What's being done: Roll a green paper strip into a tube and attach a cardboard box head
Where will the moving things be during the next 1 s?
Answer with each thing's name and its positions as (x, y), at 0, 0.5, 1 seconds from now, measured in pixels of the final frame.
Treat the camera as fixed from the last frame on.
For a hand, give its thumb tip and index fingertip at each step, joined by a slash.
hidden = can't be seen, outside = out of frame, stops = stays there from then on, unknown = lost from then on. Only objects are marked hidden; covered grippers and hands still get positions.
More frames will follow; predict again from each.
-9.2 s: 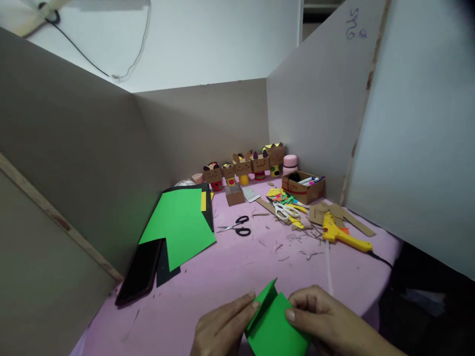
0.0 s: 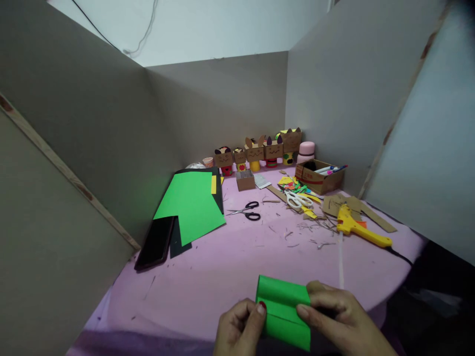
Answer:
green paper strip rolled into a tube: (284, 311) (280, 296) (281, 294)
right hand: (296, 307)/(303, 334) (297, 310)/(281, 314) (291, 312)/(273, 305)

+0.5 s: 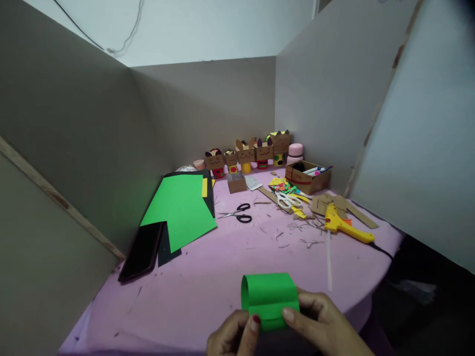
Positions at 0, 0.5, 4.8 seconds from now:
right hand: (287, 314)/(271, 319) (281, 316)/(263, 310) (283, 294)/(283, 300)

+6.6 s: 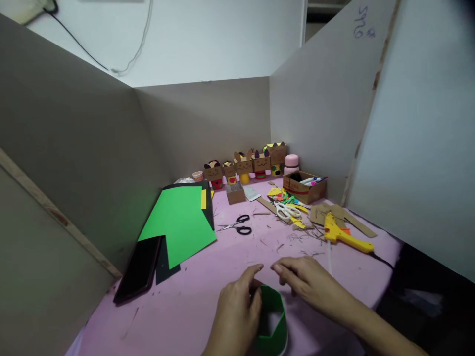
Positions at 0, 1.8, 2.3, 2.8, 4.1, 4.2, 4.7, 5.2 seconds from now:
green paper strip rolled into a tube: (270, 320) (276, 323) (284, 324) (302, 326) (280, 291) (268, 290) (268, 289) (255, 294)
left hand: (257, 292)/(265, 267) (265, 302)/(262, 288) (274, 320)/(270, 296) (258, 298)/(267, 305) (239, 299)/(245, 333) (240, 298)/(243, 320) (231, 298)/(229, 279) (261, 316)/(227, 267)
right hand: (274, 271)/(276, 288) (290, 311)/(297, 325) (281, 311)/(295, 324) (292, 308)/(277, 322) (281, 294)/(290, 316) (279, 289)/(290, 313) (274, 280)/(263, 288) (278, 282)/(267, 264)

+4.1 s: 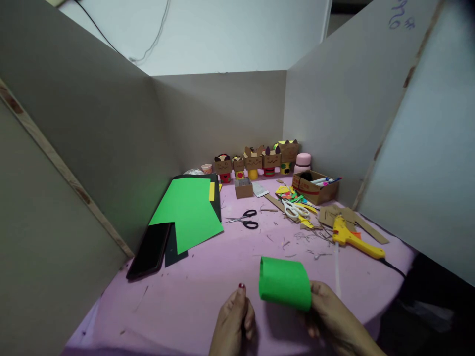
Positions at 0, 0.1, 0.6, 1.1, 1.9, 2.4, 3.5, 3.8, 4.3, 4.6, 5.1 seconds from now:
green paper strip rolled into a tube: (285, 284) (274, 282) (273, 281) (260, 284) (261, 285) (258, 274) (231, 203) (224, 197) (229, 201) stops
small open cardboard box: (244, 188) (244, 188) (244, 188) (244, 188) (244, 188) (244, 188) (244, 188) (244, 188) (240, 181) (250, 192) (251, 195)
left hand: (245, 286)/(249, 319) (246, 285)/(247, 307) (238, 285)/(234, 267) (267, 304)/(233, 256) (262, 270)/(265, 251) (253, 254)/(257, 252) (241, 205)/(224, 189) (232, 196)/(217, 186) (236, 205)/(222, 190) stops
right hand: (286, 287)/(294, 309) (285, 282)/(294, 305) (280, 273)/(268, 280) (284, 274)/(273, 257) (285, 274)/(270, 261) (265, 298)/(264, 257) (255, 204)/(256, 195) (238, 188)/(238, 183) (244, 182)/(245, 183) (252, 188)/(256, 190) (252, 194)/(257, 195)

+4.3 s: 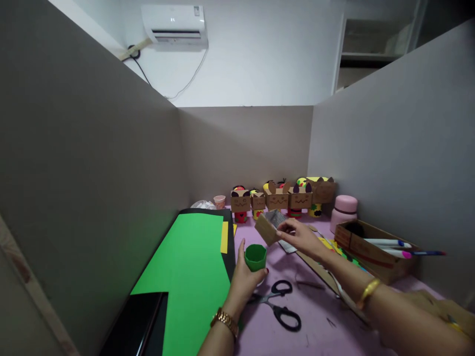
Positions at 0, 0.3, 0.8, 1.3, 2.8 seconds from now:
green paper strip rolled into a tube: (255, 260) (253, 260) (255, 262) (256, 264) (260, 275)
small open cardboard box: (269, 227) (287, 250) (289, 255) (275, 239) (254, 248)
left hand: (267, 270)/(245, 239) (266, 267)/(242, 239) (267, 269)/(242, 239) (270, 272)/(244, 239) (269, 274)/(233, 229)
right hand: (277, 233)/(277, 232) (295, 250)/(300, 252) (295, 258)/(302, 260) (282, 238)/(289, 242) (263, 250)/(259, 252)

